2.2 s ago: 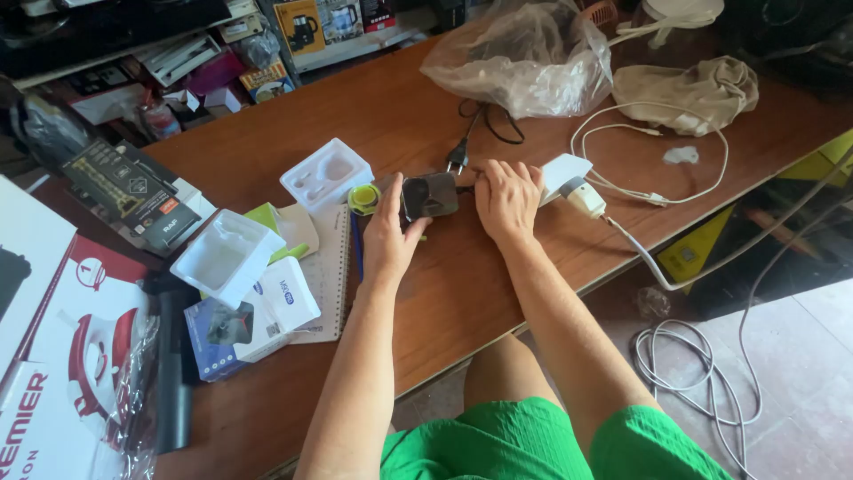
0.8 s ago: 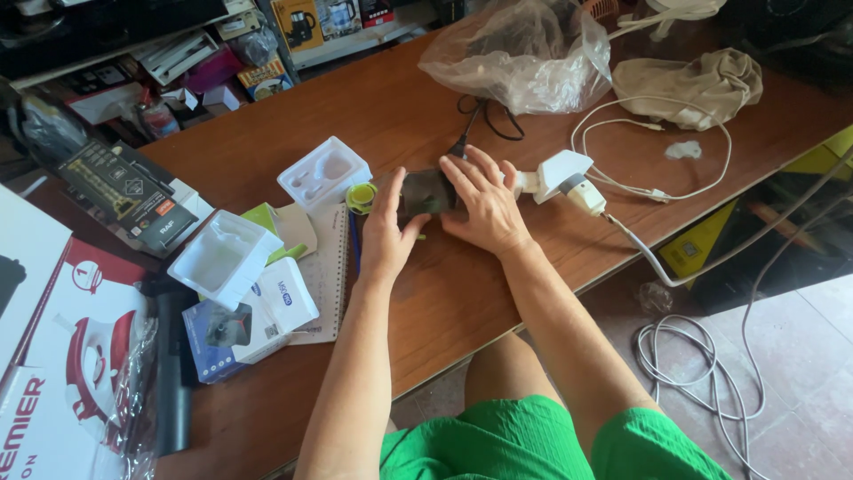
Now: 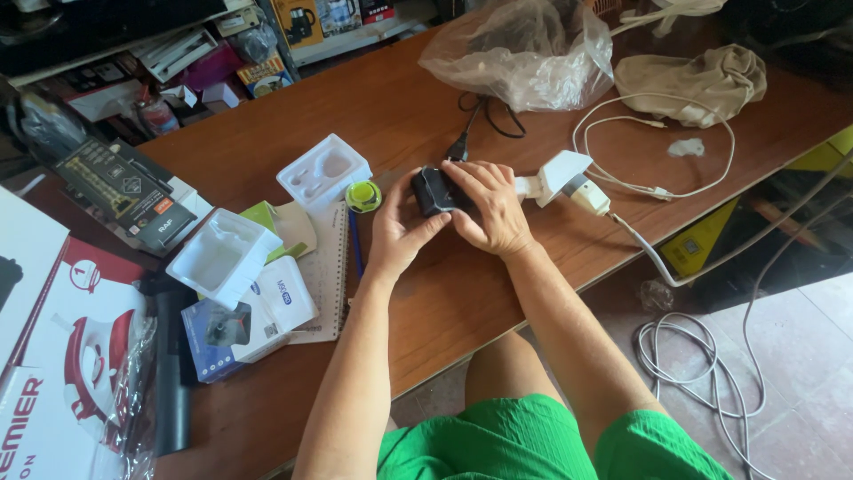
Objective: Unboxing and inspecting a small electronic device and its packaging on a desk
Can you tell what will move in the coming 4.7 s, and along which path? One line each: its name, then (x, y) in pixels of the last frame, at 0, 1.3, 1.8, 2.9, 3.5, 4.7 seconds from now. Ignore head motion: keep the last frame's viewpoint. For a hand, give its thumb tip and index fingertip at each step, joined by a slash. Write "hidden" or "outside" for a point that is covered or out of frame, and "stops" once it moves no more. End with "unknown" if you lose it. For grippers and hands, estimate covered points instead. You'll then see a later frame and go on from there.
left hand: (448, 216)/(419, 170) (443, 205)/(411, 178) (447, 213)/(416, 170) (453, 222)/(423, 175) (435, 203)/(413, 171) (450, 217)/(420, 167)
right hand: (451, 216)/(444, 165) (447, 195)/(446, 182) (445, 201)/(446, 195) (452, 188)/(458, 181) (441, 205)/(447, 180) (448, 213)/(450, 158)

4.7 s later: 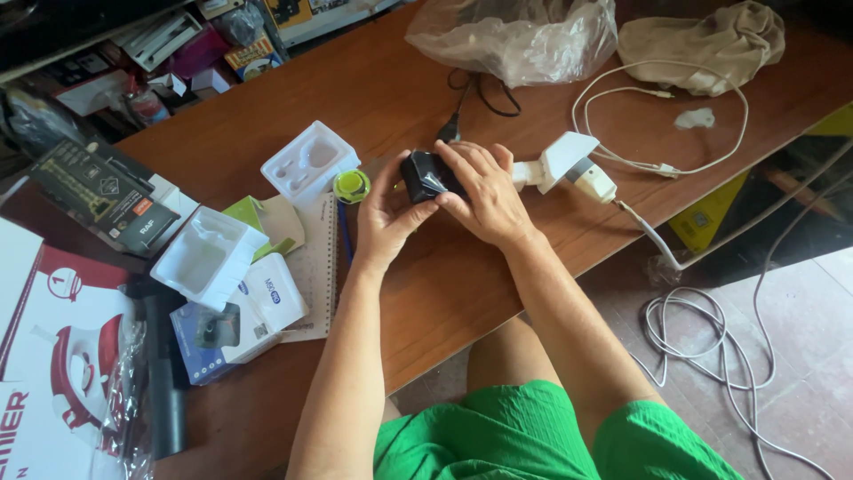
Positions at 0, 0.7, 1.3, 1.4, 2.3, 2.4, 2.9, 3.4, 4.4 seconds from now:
black earbud charging case: (425, 175) (429, 177) (428, 182) (428, 181) (435, 195) (437, 196) (439, 200) (439, 203) (449, 201)
left hand: (441, 206)/(407, 154) (450, 203)/(420, 160) (454, 205)/(418, 164) (450, 204)/(417, 165) (469, 226)/(431, 164) (465, 227)/(422, 164) (465, 231)/(424, 176) (470, 238)/(430, 178) (473, 235)/(434, 179)
right hand: (437, 203)/(438, 144) (454, 195)/(438, 157) (458, 196)/(439, 159) (457, 195)/(439, 159) (443, 234)/(434, 157) (442, 237)/(433, 164) (443, 238)/(432, 167) (457, 242)/(438, 171) (468, 231)/(446, 169)

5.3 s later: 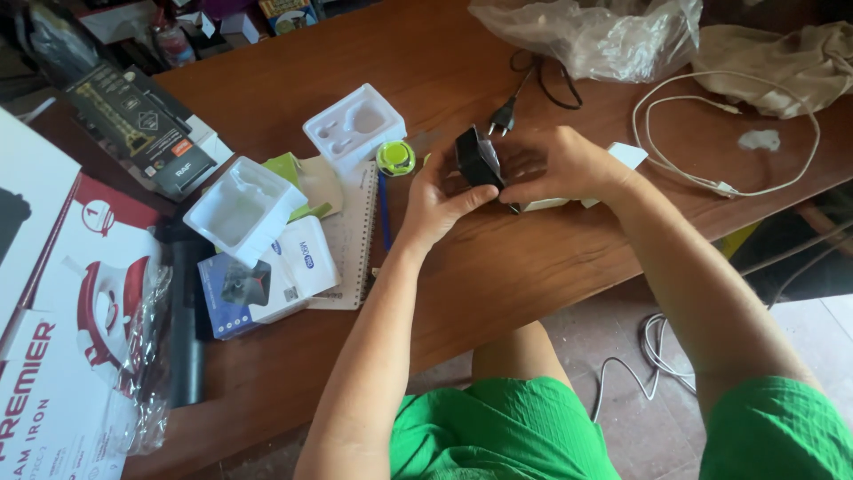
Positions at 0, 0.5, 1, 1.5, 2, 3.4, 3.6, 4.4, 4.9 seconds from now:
black earbud charging case: (478, 160) (478, 164) (477, 166) (459, 165) (457, 186) (455, 200) (455, 200) (444, 178) (447, 176)
white and blue M90 Pro box: (268, 279) (268, 279) (268, 279) (268, 279) (268, 279) (340, 298) (333, 304) (314, 292) (314, 292)
left hand: (498, 191)/(470, 143) (500, 199)/(468, 139) (500, 203)/(467, 141) (490, 193)/(451, 136) (442, 275)/(409, 227) (360, 360)/(292, 333) (352, 359)/(286, 331) (481, 226)/(402, 175) (472, 203)/(417, 162)
right hand: (500, 206)/(487, 149) (502, 211)/(484, 147) (498, 214)/(487, 152) (482, 208)/(474, 149) (482, 212)/(471, 166) (363, 247)/(352, 225) (350, 261)/(339, 231) (436, 203)/(459, 142) (446, 198)/(458, 151)

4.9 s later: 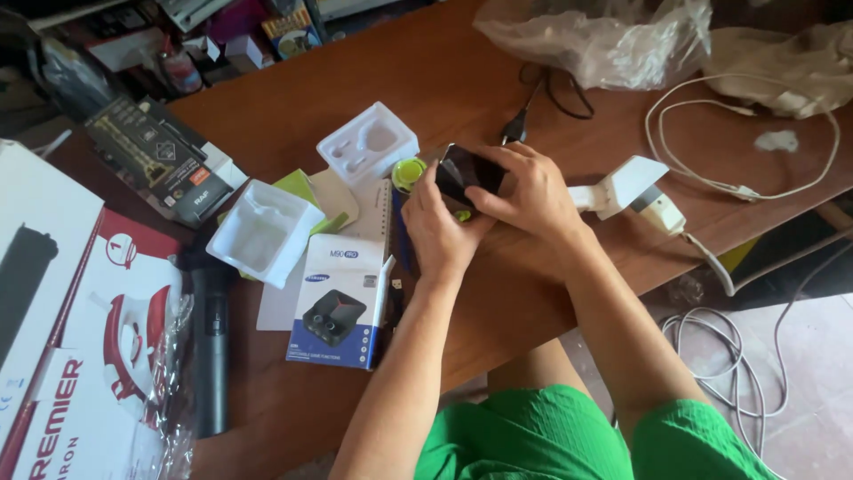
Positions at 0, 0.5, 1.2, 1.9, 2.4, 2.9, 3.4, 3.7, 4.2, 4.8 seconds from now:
black earbud charging case: (468, 175) (467, 177) (466, 178) (463, 183) (470, 176) (472, 154) (458, 151) (464, 154) (464, 163) (466, 163)
black earbud: hidden hidden hidden hidden (473, 148) (488, 133) (473, 131) (478, 134) stops
left hand: (492, 203)/(435, 162) (494, 205)/(440, 161) (476, 206)/(437, 158) (465, 212)/(433, 159) (501, 204)/(447, 144) (479, 192)/(437, 157) (442, 175)/(434, 175) (446, 172)/(441, 177) (436, 166)/(431, 169) (403, 161)/(433, 161)
right hand: (468, 198)/(477, 149) (465, 194)/(476, 147) (457, 208)/(478, 152) (456, 225)/(470, 159) (528, 160)/(520, 121) (502, 139)/(506, 108) (490, 134)/(496, 94) (496, 139)/(502, 100) (491, 147)/(496, 108) (498, 143)/(501, 109)

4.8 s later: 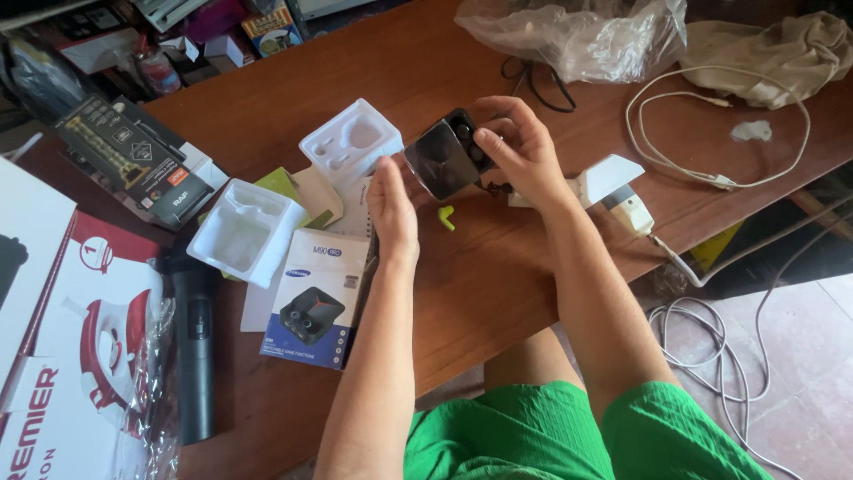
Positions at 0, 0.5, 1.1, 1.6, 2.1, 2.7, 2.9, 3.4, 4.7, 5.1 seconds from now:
black earbud charging case: (448, 155) (444, 160) (447, 154) (436, 160) stops
left hand: (386, 154)/(416, 154) (400, 162)/(412, 169) (413, 159)/(412, 161) (440, 166)/(422, 157) (437, 170)/(422, 168) (440, 171)/(423, 168) (435, 170)/(422, 172) (440, 171)/(425, 169) (430, 165)/(419, 172) (432, 168)/(418, 168)
right hand: (480, 133)/(482, 100) (470, 142)/(473, 102) (479, 135)/(482, 114) (465, 152)/(448, 130) (459, 160)/(456, 141) (459, 158)/(453, 137) (461, 153)/(458, 131) (459, 159)/(458, 140) (477, 161)/(456, 143) (472, 186)/(458, 153)

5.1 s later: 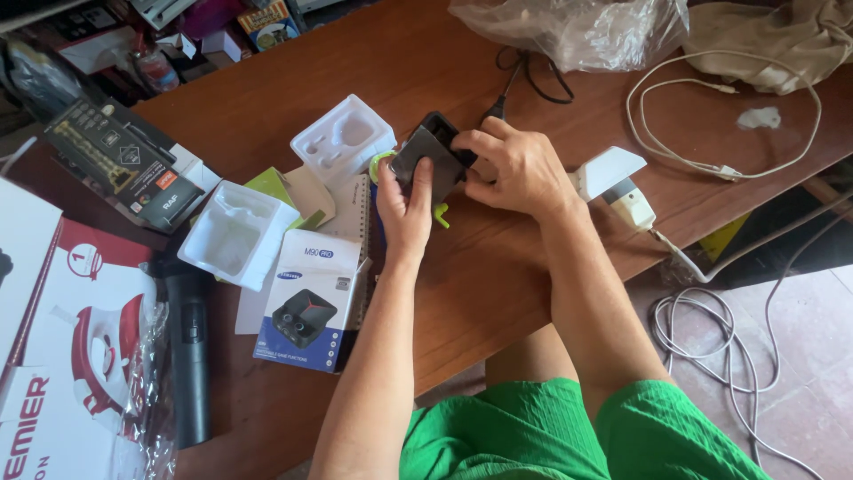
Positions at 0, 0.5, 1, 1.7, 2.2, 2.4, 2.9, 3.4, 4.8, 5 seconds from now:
black earbud charging case: (429, 156) (437, 157) (434, 154) (434, 153) (435, 155) (436, 155) (441, 155) (442, 154) (443, 185) (440, 189)
black earbud: hidden hidden (550, 104) (555, 136) (544, 135) (535, 139) hidden hidden hidden hidden
black earbud: (465, 155) (474, 155) (541, 111) (539, 117) (526, 122) (522, 122) (504, 156) (486, 190) hidden hidden
left hand: (429, 160)/(415, 160) (439, 165)/(420, 155) (423, 163)/(415, 158) (409, 161)/(413, 161) (409, 162)/(414, 161) (411, 159)/(418, 165) (421, 160)/(426, 164) (416, 159)/(422, 162) (398, 155)/(411, 151) (394, 158)/(410, 156)
right hand: (471, 177)/(455, 144) (469, 172)/(469, 153) (566, 106)/(553, 96) (594, 83)/(542, 76) (561, 108)/(534, 94) (530, 121)/(522, 93) (490, 151)/(481, 133) (486, 138)/(478, 115) (450, 233)/(435, 135) (446, 246)/(427, 140)

